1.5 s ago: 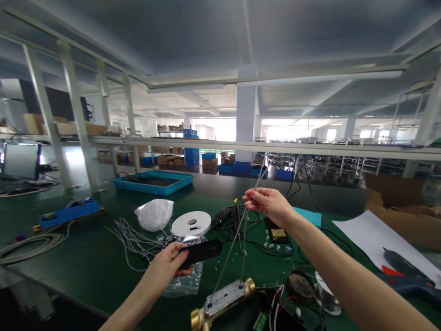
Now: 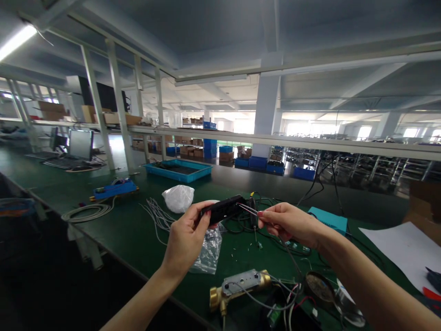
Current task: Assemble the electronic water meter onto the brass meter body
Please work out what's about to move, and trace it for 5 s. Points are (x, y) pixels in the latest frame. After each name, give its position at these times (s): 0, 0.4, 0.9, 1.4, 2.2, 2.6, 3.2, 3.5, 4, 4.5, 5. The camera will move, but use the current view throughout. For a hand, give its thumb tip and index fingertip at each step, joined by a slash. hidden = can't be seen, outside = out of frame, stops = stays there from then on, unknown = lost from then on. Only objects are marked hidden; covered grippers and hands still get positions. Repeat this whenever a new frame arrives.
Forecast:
black plastic cover plate: (225, 209) (224, 209) (231, 213) (253, 214) (246, 253) (240, 254) (242, 253) (243, 252) (242, 254) (244, 256) (242, 267)
pair of grey sensor wires: (262, 217) (255, 217) (256, 224) (261, 193) (266, 199) (254, 230) (250, 242) stops
left hand: (213, 214)/(214, 205) (215, 215)/(215, 206) (219, 224)/(224, 211) (233, 229)/(248, 218) (227, 262)/(239, 253) (230, 262)/(235, 246) (257, 263)/(251, 260) (256, 263)/(256, 261) (256, 268)/(259, 260) (243, 283)/(244, 264) (244, 303)/(248, 278)
right hand: (256, 212)/(261, 230) (251, 218)/(253, 233) (253, 208)/(249, 205) (258, 187)/(262, 196) (268, 186)/(267, 192) (258, 260)/(252, 253) (256, 256)/(250, 249) (257, 259)/(250, 251) (257, 261)/(250, 252) (256, 265)/(252, 256) (256, 278)/(251, 264)

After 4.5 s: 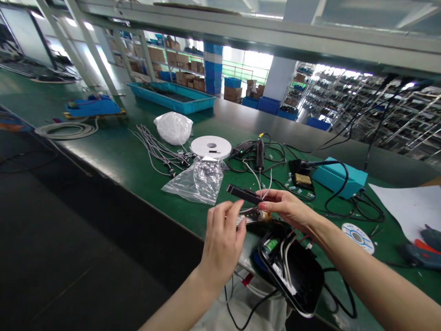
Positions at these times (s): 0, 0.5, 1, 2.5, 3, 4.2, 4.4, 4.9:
black plastic cover plate: (245, 196) (242, 205) (242, 205) (239, 216) stops
brass meter body: (246, 219) (246, 219) (246, 219) (233, 225) (234, 224) (244, 212) stops
left hand: (242, 219)/(245, 203) (241, 234)/(248, 215) (239, 237)/(247, 218) (222, 231)/(224, 210) (230, 235)/(229, 212) (236, 224)/(240, 210) (237, 225)/(238, 211) (237, 226)/(238, 213)
right hand: (260, 207)/(255, 196) (257, 218)/(252, 203) (255, 220)/(251, 205) (255, 225)/(250, 210) (253, 226)/(247, 212) (255, 200)/(254, 195) (244, 189)/(236, 192) (260, 184)/(260, 188)

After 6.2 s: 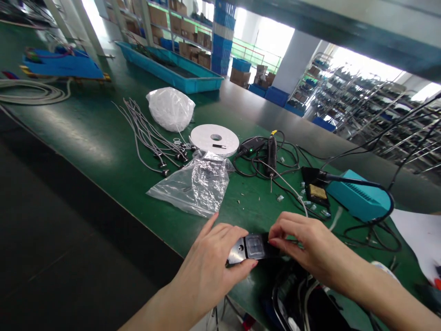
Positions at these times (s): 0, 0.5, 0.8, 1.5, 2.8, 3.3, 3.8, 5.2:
black electric screwdriver: (271, 154) (271, 154) (271, 154) (271, 154) (271, 154) (288, 142) (313, 124) (412, 185)
right hand: (274, 240)/(273, 244) (269, 235)/(269, 244) (256, 204)/(252, 207) (241, 202)/(240, 202) (287, 163)/(284, 164) unknown

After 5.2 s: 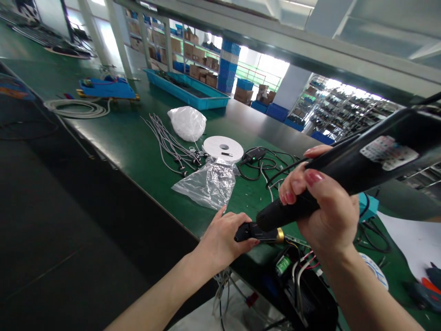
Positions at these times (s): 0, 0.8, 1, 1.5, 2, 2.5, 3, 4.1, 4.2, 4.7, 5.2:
black plastic cover plate: (254, 233) (256, 231) (255, 231) (255, 231) (255, 232) (255, 229) (255, 232) (257, 228) (251, 226) (261, 236) (309, 288)
brass meter body: (258, 238) (261, 237) (260, 237) (259, 237) (259, 238) (260, 233) (258, 235) (230, 232) (225, 233) (247, 250) (285, 303)
pair of grey sensor wires: (270, 193) (270, 193) (270, 193) (270, 193) (270, 193) (270, 193) (270, 193) (291, 208) (285, 206) (284, 218) (285, 211)
black electronic meter housing with blue cap: (303, 287) (303, 287) (303, 287) (303, 287) (303, 287) (303, 287) (303, 287) (303, 287) (289, 280) (318, 273) (316, 265)
black electric screwdriver: (348, 172) (375, 164) (373, 174) (359, 174) (337, 153) (283, 158) (279, 161) stops
left hand: (257, 243)/(251, 231) (256, 241)/(252, 228) (256, 241)/(252, 228) (256, 240)/(253, 227) (253, 240)/(253, 228) (252, 244)/(251, 222) (251, 246)/(252, 222) (249, 238)/(241, 234) (247, 238)/(238, 232) (252, 243)/(248, 251) (298, 292)/(291, 288)
right hand: (304, 172)/(310, 159) (331, 167)/(338, 147) (335, 176)/(343, 161) (314, 177)/(322, 170) (314, 137)/(313, 133) (282, 133)/(279, 135) (269, 158)/(267, 160) (289, 269)/(301, 222) (287, 290)/(310, 238) (342, 298)/(323, 243) (352, 279)/(319, 243)

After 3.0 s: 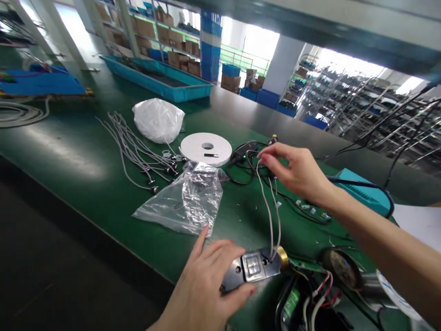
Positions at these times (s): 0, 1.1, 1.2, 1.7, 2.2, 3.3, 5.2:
black plastic cover plate: (252, 268) (253, 269) (244, 267) (260, 290) outside hidden hidden
brass meter body: (256, 273) (209, 259) (202, 263) (235, 277) outside outside hidden
pair of grey sensor wires: (273, 211) (292, 226) (285, 223) (285, 242) (285, 233) (301, 250) hidden
black electronic meter housing with blue cap: (310, 308) (310, 308) (300, 315) (336, 306) (335, 298) outside (325, 304)
left hand: (248, 289)/(246, 254) (242, 292)/(232, 278) (239, 296)/(227, 275) (246, 313)/(242, 312) outside outside unknown
right hand: (262, 163)/(261, 165) outside/(319, 266) outside/(328, 273) outside/(346, 278) outside/(342, 282) unknown

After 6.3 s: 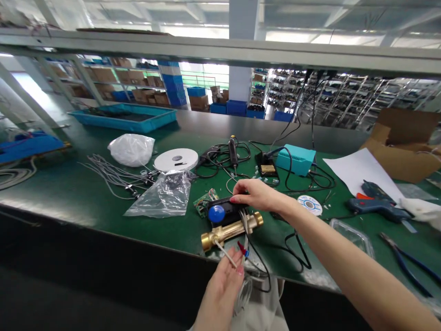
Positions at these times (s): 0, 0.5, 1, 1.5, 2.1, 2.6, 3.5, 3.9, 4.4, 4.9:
brass meter body: (232, 231) (232, 231) (237, 231) (241, 223) (238, 240) stops
pair of grey sensor wires: (232, 181) (232, 181) (252, 191) (302, 180) (301, 259) (284, 239) (258, 281) (242, 228) (212, 226) (237, 180)
black electronic meter housing with blue cap: (226, 211) (234, 204) (229, 211) (232, 201) (232, 205) stops
left hand: (238, 263)/(237, 247) (230, 213)/(226, 193) (223, 226)/(219, 206) (226, 210)/(224, 195) (230, 226)/(234, 219) (236, 225)/(240, 236) (234, 219)/(233, 210) (246, 219)/(236, 214) (224, 214)/(231, 205) (243, 203)/(231, 224)
right hand: (234, 199)/(238, 200) (254, 200)/(254, 199) (247, 185)/(249, 193) (278, 181)/(271, 193) (267, 237)/(259, 233) (243, 235)/(244, 231) (265, 260)/(256, 273) (242, 218)/(235, 217) (243, 215)/(236, 217) (248, 204)/(240, 190)

